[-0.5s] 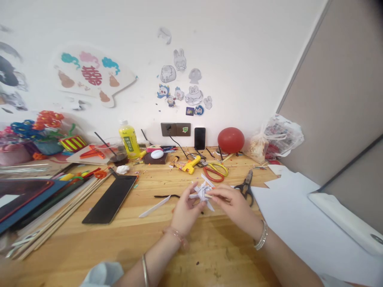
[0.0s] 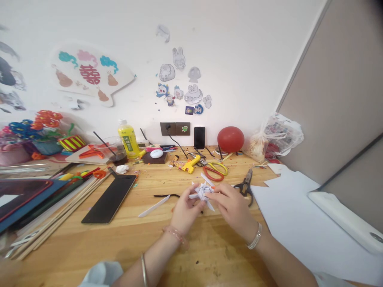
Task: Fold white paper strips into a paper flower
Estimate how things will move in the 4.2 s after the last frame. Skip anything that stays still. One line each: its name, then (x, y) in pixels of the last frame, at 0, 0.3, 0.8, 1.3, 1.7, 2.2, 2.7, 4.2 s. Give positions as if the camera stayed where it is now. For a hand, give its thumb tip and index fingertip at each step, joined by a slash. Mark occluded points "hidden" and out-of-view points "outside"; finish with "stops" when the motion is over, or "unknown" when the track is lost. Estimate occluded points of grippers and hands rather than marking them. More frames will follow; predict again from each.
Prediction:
thin wooden stick: hidden hidden (220, 197) (231, 199) (231, 199) (231, 198) (228, 206) (212, 201)
left hand: (208, 200)/(200, 185) (207, 201)/(200, 185) (208, 203)/(202, 187) (208, 203)/(202, 187) (209, 202)/(203, 187) (198, 190)/(197, 181) (196, 190)/(197, 186) (194, 190)/(192, 183)
right hand: (213, 196)/(205, 197) (211, 197)/(206, 197) (213, 197)/(208, 198) (211, 197)/(208, 199) (212, 195)/(208, 196) (214, 198)/(207, 198) (209, 213)/(201, 208) (210, 199)/(203, 198)

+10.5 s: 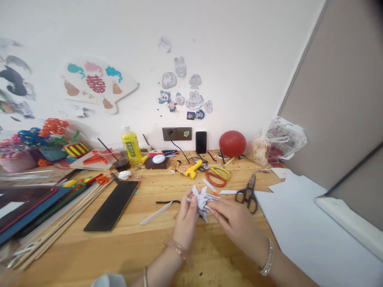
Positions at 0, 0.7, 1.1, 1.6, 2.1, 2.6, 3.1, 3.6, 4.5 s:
white paper flower: (202, 201) (203, 202) (203, 201) (203, 201) (204, 201) (204, 204) (204, 204) (202, 203) (210, 215)
thin wooden stick: hidden (218, 211) (219, 211) (219, 211) (219, 211) (229, 207) (221, 223) hidden hidden
right hand: (213, 210)/(206, 212) (210, 210)/(207, 215) (212, 210)/(207, 218) (212, 210)/(208, 214) (212, 210)/(208, 211) (219, 202)/(216, 191) (212, 214)/(206, 212) (217, 205)/(212, 197) (215, 196)/(213, 198)

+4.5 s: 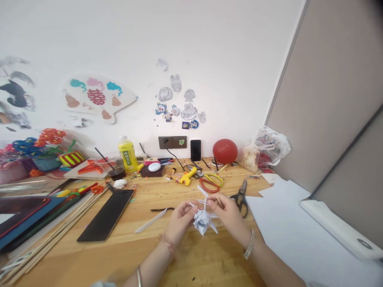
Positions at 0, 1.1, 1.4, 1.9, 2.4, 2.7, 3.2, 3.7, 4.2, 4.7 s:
white paper flower: (203, 220) (202, 217) (201, 219) (202, 222) (205, 229) (203, 230) (203, 229) (203, 231) stops
right hand: (208, 202)/(206, 204) (205, 211)/(198, 209) (207, 209)/(199, 206) (204, 211)/(203, 212) (206, 217)/(206, 215) (204, 218)/(205, 216) (203, 218)/(203, 219) (203, 220)/(204, 218) (202, 222)/(201, 221) (203, 220)/(200, 221)

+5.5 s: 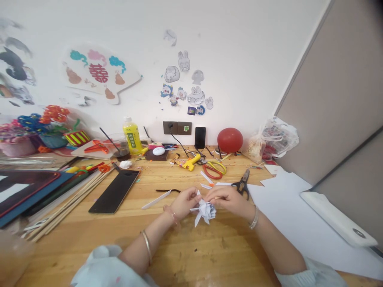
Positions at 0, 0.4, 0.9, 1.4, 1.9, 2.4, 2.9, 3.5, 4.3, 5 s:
white paper flower: (206, 210) (204, 211) (204, 210) (204, 210) (205, 209) (205, 209) (202, 210) (199, 211) (202, 220) (201, 229)
thin wooden stick: (218, 199) (217, 205) (227, 197) (227, 197) (222, 194) (216, 193) (208, 193) (208, 200) (208, 208) (207, 210)
left hand: (205, 196)/(198, 200) (205, 196)/(198, 202) (203, 196)/(198, 201) (203, 196)/(199, 200) (207, 198)/(200, 199) (205, 199)/(203, 199) (205, 200)/(202, 194) (197, 202)/(202, 196) (201, 208)/(199, 207) (200, 216)/(199, 216)
right hand: (208, 204)/(204, 204) (209, 204)/(202, 204) (208, 202)/(209, 208) (209, 202)/(206, 203) (210, 200)/(205, 202) (212, 197)/(204, 196) (207, 195)/(203, 200) (203, 203)/(199, 202) (204, 208)/(200, 210) (201, 217)/(201, 212)

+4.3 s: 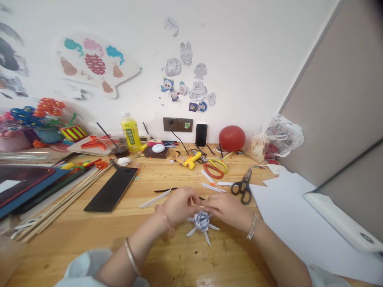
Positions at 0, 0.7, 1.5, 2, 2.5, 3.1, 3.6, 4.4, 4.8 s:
white paper flower: (202, 221) (202, 230) (204, 234) (203, 231) (202, 226) stops
left hand: (201, 209)/(199, 207) (200, 217)/(199, 217) (200, 222)/(202, 223) (200, 219)/(199, 220) (201, 213)/(201, 219) (205, 211)/(202, 217) (205, 211)/(203, 220) (202, 213)/(201, 217) (198, 215)/(201, 217)
right hand: (205, 209)/(200, 210) (201, 218)/(202, 212) (203, 223)/(204, 212) (205, 219)/(205, 217) (205, 214)/(204, 217) (205, 212)/(207, 214) (207, 212)/(207, 215) (207, 213)/(205, 218) (207, 211)/(205, 217)

